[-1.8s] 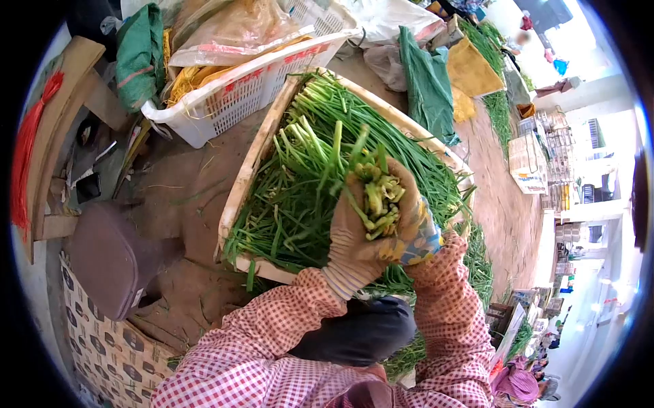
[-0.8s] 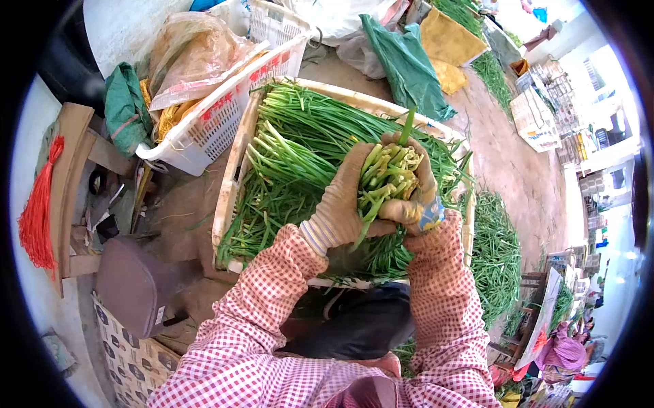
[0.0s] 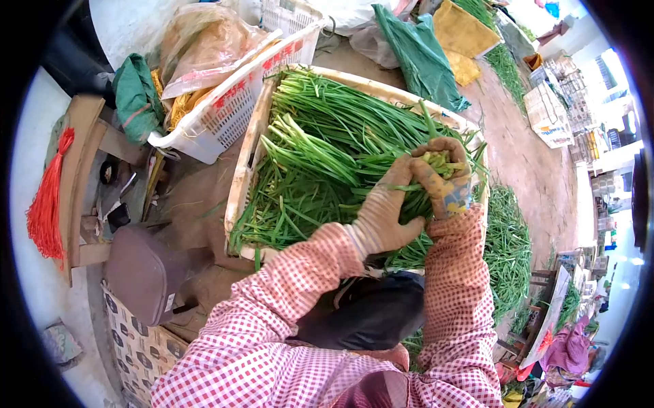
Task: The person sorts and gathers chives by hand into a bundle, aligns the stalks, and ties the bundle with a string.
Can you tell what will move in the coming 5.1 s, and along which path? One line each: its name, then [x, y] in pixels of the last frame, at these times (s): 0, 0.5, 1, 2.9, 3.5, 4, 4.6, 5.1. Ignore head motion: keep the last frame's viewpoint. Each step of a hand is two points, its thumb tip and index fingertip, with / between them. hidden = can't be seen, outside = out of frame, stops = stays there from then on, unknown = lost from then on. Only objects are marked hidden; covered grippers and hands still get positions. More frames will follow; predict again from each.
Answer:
bunch of green chives: [419, 186] [425, 179] [446, 186] [493, 364] [479, 354] [507, 386] outside [518, 358]
left hand: [420, 209]/[416, 160] [369, 143]/[362, 115] [365, 139]/[361, 117] [495, 355]/[473, 362] [488, 352]/[478, 345] [485, 402]/[503, 386] [515, 407]/outside [510, 364]/[502, 371]
right hand: [416, 165]/[430, 144] [466, 145]/[478, 136] [497, 143]/[511, 121] [459, 380]/[483, 371] outside [511, 394]/[510, 375] outside/[505, 405] [503, 362]/[509, 351]

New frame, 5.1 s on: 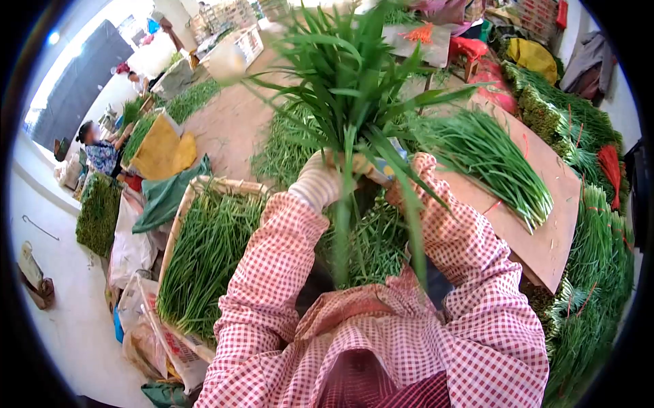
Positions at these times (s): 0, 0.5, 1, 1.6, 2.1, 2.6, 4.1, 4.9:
bunch of green chives: [349, 117] [305, 218] [317, 225] [339, 280] [337, 279] [332, 275] [333, 278] [337, 274]
left hand: [336, 141]/[354, 146] [308, 206]/[317, 200] [311, 240]/[327, 228] [328, 331]/[341, 295] [333, 328]/[342, 296] [342, 321]/[343, 291] [328, 306]/[322, 289] [338, 316]/[317, 283]
right hand: [368, 132]/[355, 127] [304, 203]/[290, 180] [332, 292]/[309, 282] [377, 210]/[366, 204] [400, 175]/[395, 164] [370, 200]/[370, 203] [348, 228]/[349, 214] [369, 163]/[366, 168]

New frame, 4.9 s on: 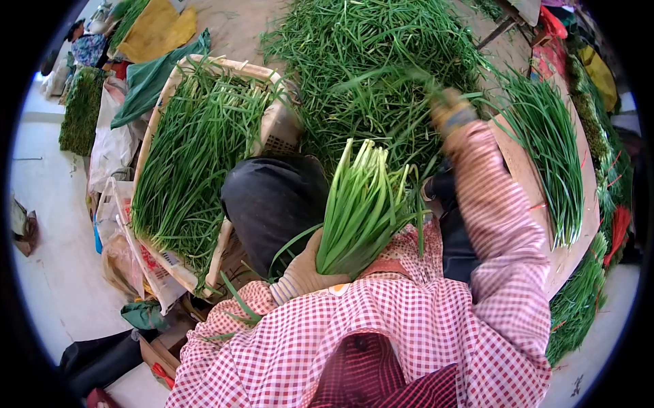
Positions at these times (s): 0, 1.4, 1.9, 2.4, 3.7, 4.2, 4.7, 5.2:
bunch of green chives: [358, 219] [308, 235] [329, 231] [328, 229] [307, 228] [307, 218] [336, 234] [337, 232]
left hand: [349, 278]/[327, 222] [307, 305]/[305, 257] [325, 294]/[322, 256] [320, 295]/[319, 260] [293, 286]/[299, 250] [299, 263]/[302, 224] [322, 292]/[326, 252] [326, 292]/[320, 241]
right hand: [437, 88]/[428, 91] [439, 98]/[436, 94] [368, 176]/[358, 158] [414, 129]/[413, 122] [375, 151]/[370, 140] [421, 131]/[422, 126] [446, 151]/[441, 121] [383, 124]/[380, 125]

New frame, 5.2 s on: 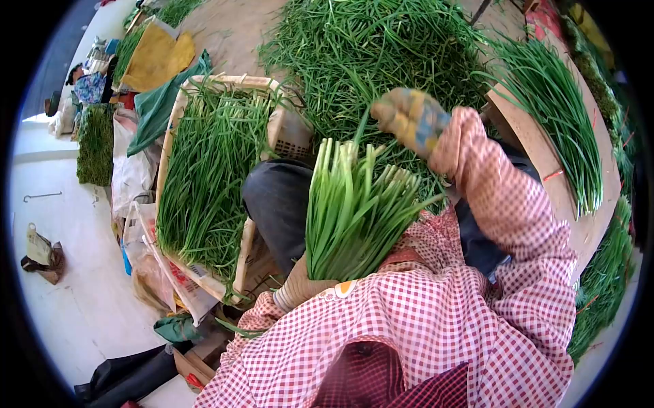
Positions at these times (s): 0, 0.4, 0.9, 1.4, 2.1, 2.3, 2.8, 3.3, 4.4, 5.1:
bunch of green chives: [349, 224] [346, 223] [312, 231] [373, 227] [358, 212] [356, 214] [360, 212] [367, 207] [355, 214] [370, 219]
left hand: [343, 286]/[335, 236] [340, 286]/[334, 235] [306, 296]/[316, 246] [328, 286]/[323, 229] [360, 259]/[351, 210] [359, 261]/[344, 214] [359, 254]/[353, 212] [361, 254]/[356, 217] [350, 258]/[345, 217] [345, 260]/[342, 208]
right hand: [377, 109]/[376, 112] [379, 142]/[371, 111] [400, 154]/[363, 162] [421, 114]/[371, 119] [417, 185]/[420, 153] [399, 191]/[398, 154] [408, 161]/[402, 149] [380, 155]/[366, 118] [471, 34]/[474, 15] [409, 113]/[362, 113]

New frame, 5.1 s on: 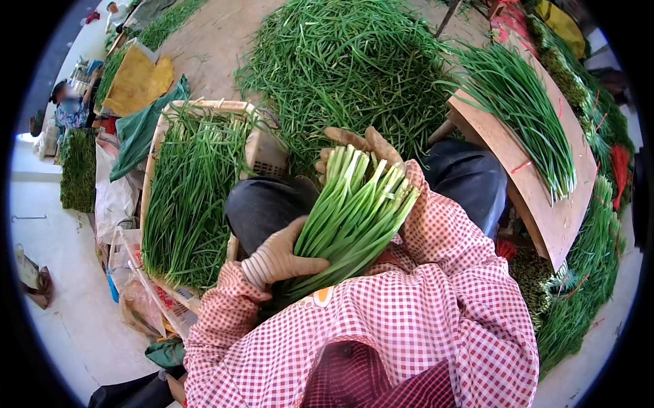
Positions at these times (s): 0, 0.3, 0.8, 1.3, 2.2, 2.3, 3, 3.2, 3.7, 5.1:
bunch of green chives: [345, 224] [363, 218] [344, 215] [387, 180] [332, 107] [347, 121] [279, 125] [292, 115] [309, 92] [528, 117]
left hand: [326, 264]/[320, 219] [379, 262]/[358, 158] [369, 218]/[335, 168] [398, 216]/[414, 161] [402, 254]/[422, 230] [388, 220]/[426, 206] [284, 163]/[326, 124] [304, 149]/[341, 109] [375, 141]/[387, 112] outside
right hand: [373, 126]/[331, 130] [372, 130]/[344, 143] [406, 151]/[365, 142] [418, 122]/[422, 103] [365, 69]/[356, 55] [366, 75]/[357, 58] [338, 265]/[302, 244] [397, 170]/[411, 125] [385, 171]/[404, 103] [555, 185]/[566, 150]

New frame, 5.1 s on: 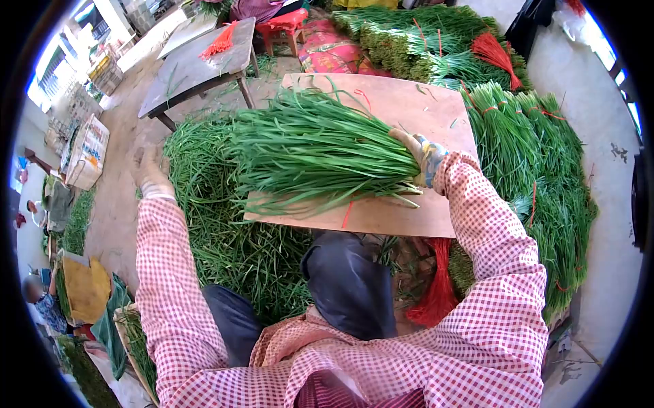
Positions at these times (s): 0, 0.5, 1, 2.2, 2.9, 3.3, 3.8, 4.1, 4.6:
bunch of green chives: [327, 153] [336, 149] [337, 154] [333, 152] [338, 150] [336, 157] [331, 146] [340, 146] [344, 151]
left hand: [149, 143]/[152, 144] [386, 189]/[390, 129] [353, 151]/[342, 141] [364, 143]/[351, 133] [358, 151]/[352, 146] [270, 132]/[268, 126] [378, 205]/[400, 142] [375, 193]/[387, 133] [383, 195]/[383, 137]
right hand: [407, 178]/[391, 136] [405, 187]/[392, 142] [403, 177]/[394, 131] [402, 182]/[395, 131] [402, 190]/[402, 132] [401, 186]/[401, 132] [405, 181]/[395, 137] [408, 187]/[401, 146] [433, 141]/[444, 111]

